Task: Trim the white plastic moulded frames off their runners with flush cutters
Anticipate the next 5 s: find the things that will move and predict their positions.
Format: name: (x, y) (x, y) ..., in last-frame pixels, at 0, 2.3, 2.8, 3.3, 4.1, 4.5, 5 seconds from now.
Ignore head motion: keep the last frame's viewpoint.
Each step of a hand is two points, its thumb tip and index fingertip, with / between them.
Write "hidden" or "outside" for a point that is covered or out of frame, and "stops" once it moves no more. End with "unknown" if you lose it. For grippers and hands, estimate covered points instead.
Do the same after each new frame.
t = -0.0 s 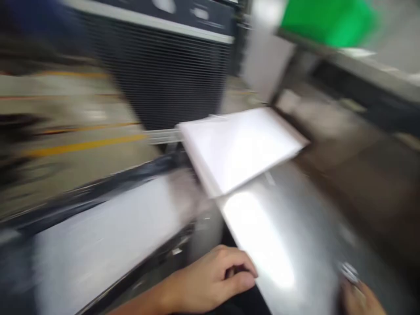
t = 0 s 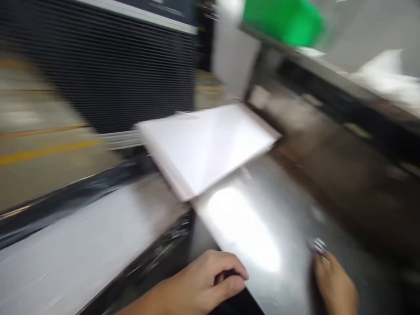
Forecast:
white separator sheet: (210, 144) (252, 136) (248, 127) (254, 178) (201, 190) outside outside
left hand: (247, 282)/(250, 283) (224, 160)/(217, 160) (224, 141)/(216, 141) (208, 221)/(207, 221) (82, 244)/(106, 219) outside unknown

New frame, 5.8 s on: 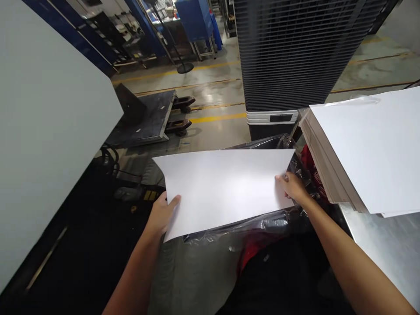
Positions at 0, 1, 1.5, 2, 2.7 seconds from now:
white separator sheet: (226, 188) (240, 187) (241, 188) (243, 188) (244, 190)
left hand: (182, 195)/(177, 194) (203, 197)/(201, 192) (204, 195)/(193, 182) (211, 203)/(210, 185) (277, 164)/(276, 157)

